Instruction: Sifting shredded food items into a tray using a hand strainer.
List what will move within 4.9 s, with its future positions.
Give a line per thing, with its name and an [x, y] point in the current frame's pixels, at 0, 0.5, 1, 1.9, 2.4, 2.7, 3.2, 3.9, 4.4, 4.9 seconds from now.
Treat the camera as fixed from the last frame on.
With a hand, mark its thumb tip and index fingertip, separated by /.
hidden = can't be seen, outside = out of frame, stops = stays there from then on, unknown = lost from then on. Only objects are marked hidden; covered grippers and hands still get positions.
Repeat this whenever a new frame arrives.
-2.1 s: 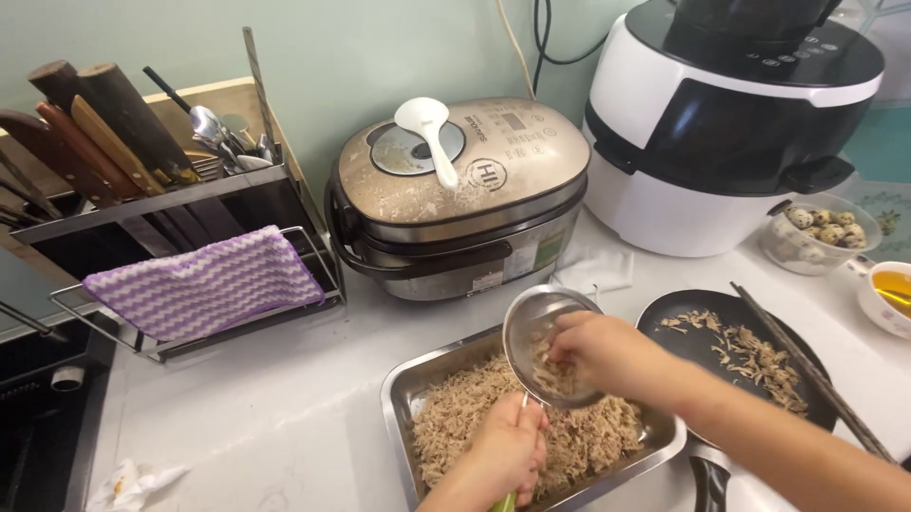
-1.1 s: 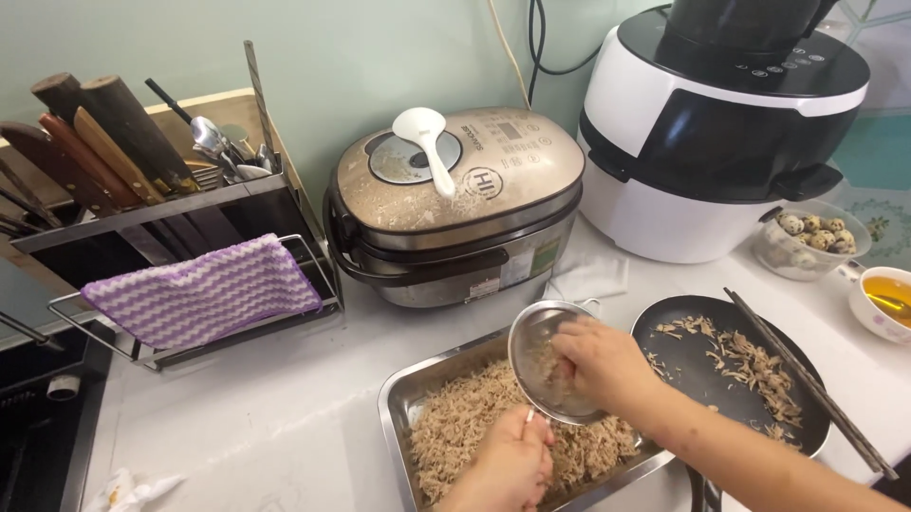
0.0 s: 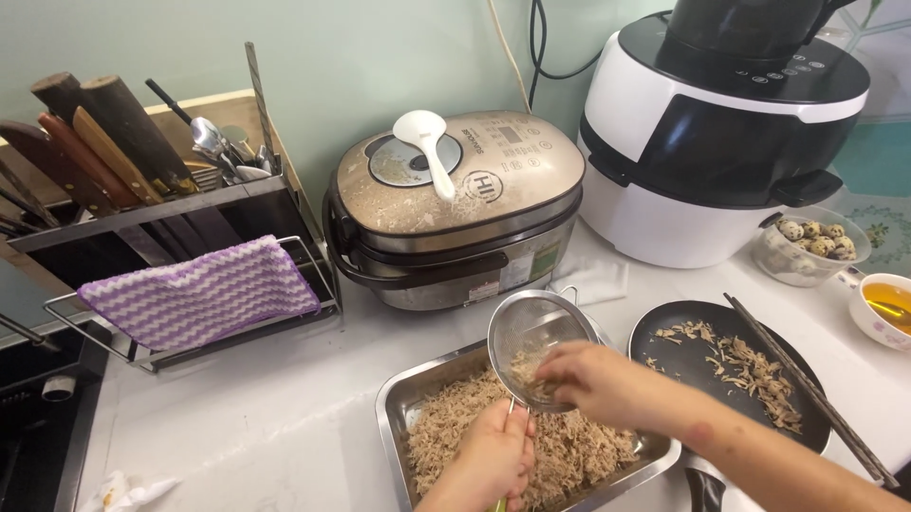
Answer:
metal mesh strainer with green handle: [541, 350] [548, 355] [542, 354] [563, 354] [554, 353] [551, 354] [561, 361] [542, 357] [542, 355] [557, 369]
left hand: [523, 411]/[532, 432] [534, 414]/[540, 434] [526, 416]/[534, 438] [546, 421]/[554, 441] [538, 417]/[543, 436] [535, 419]/[543, 441] [547, 424]/[552, 440] [523, 418]/[531, 435] [525, 422]/[534, 441] [545, 436]/[551, 447]
right hand: [557, 386]/[536, 375] [560, 387]/[550, 380] [565, 373]/[548, 369] [534, 378]/[528, 371] [544, 387]/[535, 384] [565, 363]/[551, 362] [544, 367]/[538, 360] [561, 398]/[563, 398] [563, 381]/[540, 380] [544, 364]/[537, 361]

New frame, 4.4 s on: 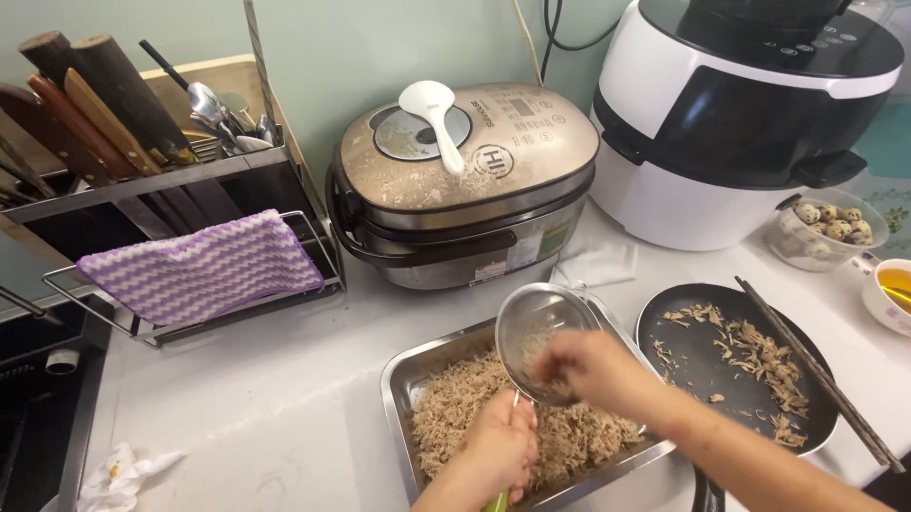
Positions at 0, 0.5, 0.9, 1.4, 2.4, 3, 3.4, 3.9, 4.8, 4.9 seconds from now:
metal mesh strainer with green handle: [547, 343] [562, 357] [565, 352] [575, 356] [554, 342] [572, 348] [556, 337] [559, 342] [552, 344] [548, 348]
left hand: [528, 410]/[536, 428] [547, 424]/[553, 436] [546, 425]/[556, 437] [559, 419]/[565, 437] [537, 408]/[542, 424] [552, 414]/[557, 431] [540, 405]/[542, 420] [544, 412]/[552, 424] [535, 417]/[545, 434] [533, 416]/[542, 430]
right hand: [568, 370]/[544, 368] [549, 352]/[542, 349] [549, 378]/[552, 380] [556, 361]/[559, 360] [541, 382]/[531, 370] [556, 354]/[560, 354] [543, 375]/[550, 378] [543, 383]/[547, 381] [553, 364]/[530, 343] [549, 398]/[534, 388]

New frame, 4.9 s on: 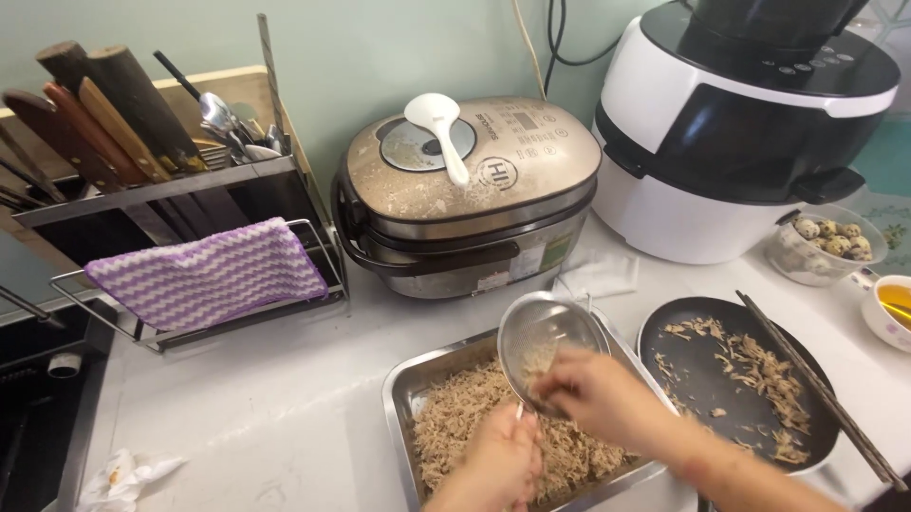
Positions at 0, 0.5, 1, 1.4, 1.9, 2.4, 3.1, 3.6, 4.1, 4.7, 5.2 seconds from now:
metal mesh strainer with green handle: [549, 353] [551, 352] [543, 342] [552, 341] [559, 344] [554, 343] [558, 335] [553, 350] [554, 339] [553, 342] [561, 338]
handful of shredded meat: [541, 366] [536, 361] [533, 341] [541, 360] [540, 353] [535, 350] [550, 346] [543, 363] [552, 351] [552, 355] [549, 342]
left hand: [534, 421]/[543, 435] [537, 418]/[541, 429] [524, 406]/[530, 425] [532, 403]/[540, 421] [545, 413]/[550, 428] [543, 414]/[551, 428] [530, 404]/[535, 419] [524, 411]/[529, 429] [529, 408]/[534, 426] [525, 406]/[525, 426] [543, 407]/[548, 425]
right hand: [550, 403]/[535, 392] [551, 394]/[550, 395] [538, 387]/[540, 392] [558, 374]/[556, 379] [547, 387]/[536, 380] [553, 382]/[553, 385] [561, 335]/[564, 339] [559, 356]/[565, 355] [572, 318]/[554, 301] [574, 342]/[539, 328] [555, 334]/[551, 332]

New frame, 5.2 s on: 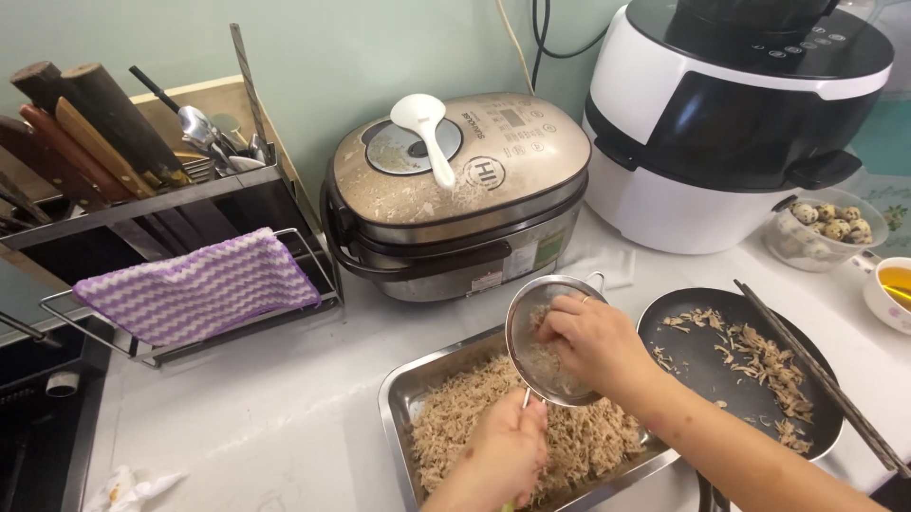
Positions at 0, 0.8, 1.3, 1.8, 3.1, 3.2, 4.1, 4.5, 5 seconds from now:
metal mesh strainer with green handle: [559, 340] [560, 347] [550, 334] [554, 338] [540, 315] [550, 323] [540, 321] [532, 321] [555, 320]
handful of shredded meat: [548, 344] [537, 354] [549, 354] [541, 345] [528, 335] [535, 343] hidden hidden hidden
left hand: [544, 410]/[550, 429] [549, 416]/[555, 432] [533, 409]/[541, 424] [537, 409]/[541, 424] [506, 386]/[499, 400] [507, 387]/[492, 396] [472, 387]/[469, 374] [481, 390]/[466, 389] [521, 393]/[505, 397]
right hand: [554, 335]/[549, 334] [545, 344]/[539, 348] [562, 330]/[537, 319] [557, 357]/[553, 356] [560, 332]/[548, 332] [565, 327]/[543, 316] [523, 442]/[506, 421] [589, 372]/[563, 359] [597, 382]/[569, 358]

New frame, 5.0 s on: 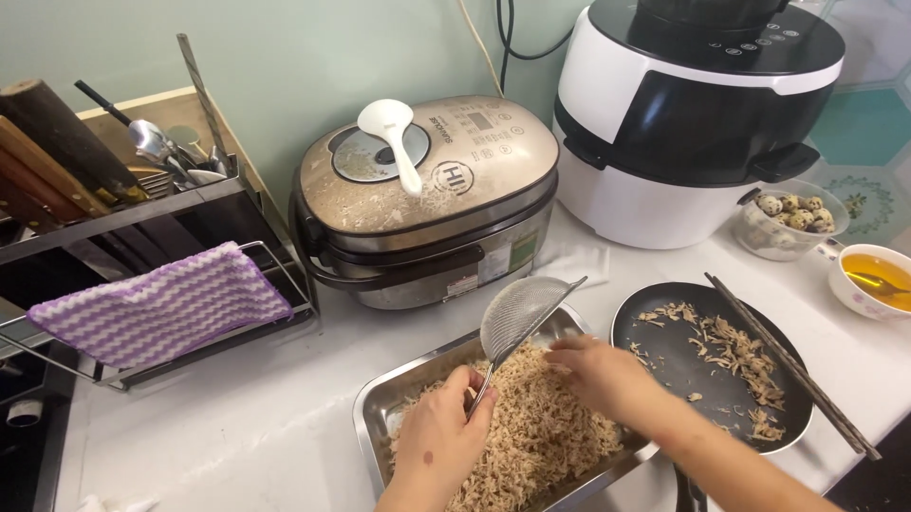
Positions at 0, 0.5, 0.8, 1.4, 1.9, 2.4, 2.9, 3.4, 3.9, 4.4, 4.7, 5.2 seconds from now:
metal mesh strainer with green handle: [525, 319] [508, 318] [528, 314] [576, 298] [571, 309] [562, 333] [557, 363] [494, 318] [498, 338] [517, 351] stops
handful of shredded meat: [736, 353] [736, 353] [705, 358] [662, 364] [664, 343] [653, 362] [538, 375] [482, 354] [488, 374] [506, 360] [496, 378] [494, 379]
left hand: [493, 393]/[479, 397] [485, 389]/[473, 392] [516, 386]/[523, 393] [570, 362]/[577, 365] [558, 369]/[564, 377] [548, 395]/[550, 405] [537, 420]/[546, 439] [481, 380]/[491, 399] [484, 400]/[489, 420] [506, 415]/[516, 437] stops
right hand: [571, 378]/[544, 355] [541, 383]/[524, 372] [641, 328]/[627, 321] [634, 336]/[624, 313] [652, 354]/[630, 323] [657, 360]/[638, 347] [557, 368]/[528, 337] [503, 354]/[497, 352] [515, 370]/[491, 362] [523, 342]/[509, 339] [499, 368]/[490, 365] [494, 383]/[486, 375]

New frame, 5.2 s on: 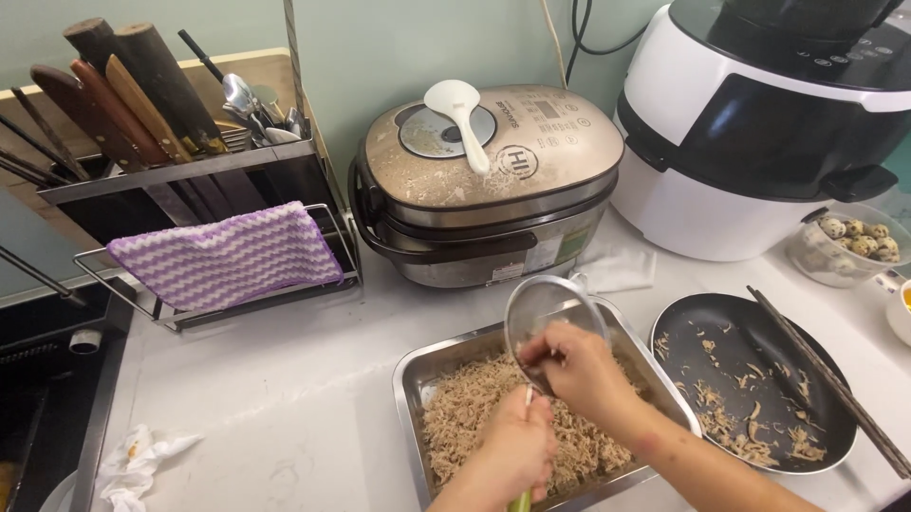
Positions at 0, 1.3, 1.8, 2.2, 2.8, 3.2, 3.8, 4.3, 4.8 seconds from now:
metal mesh strainer with green handle: [557, 336] [554, 351] [553, 347] [560, 352] [559, 341] [548, 341] [557, 349] [567, 354] [564, 352]
handful of shredded meat: [541, 363] [540, 345] [543, 344] [551, 357] [536, 352] [535, 346] [538, 372] [555, 363] [550, 358]
right hand: [535, 369]/[526, 360] [559, 351]/[557, 353] [560, 359]/[564, 357] [560, 357]/[565, 359] [538, 376]/[529, 364] [546, 381]/[535, 379] [543, 362]/[526, 360] [564, 341]/[555, 345] [564, 341]/[557, 338]

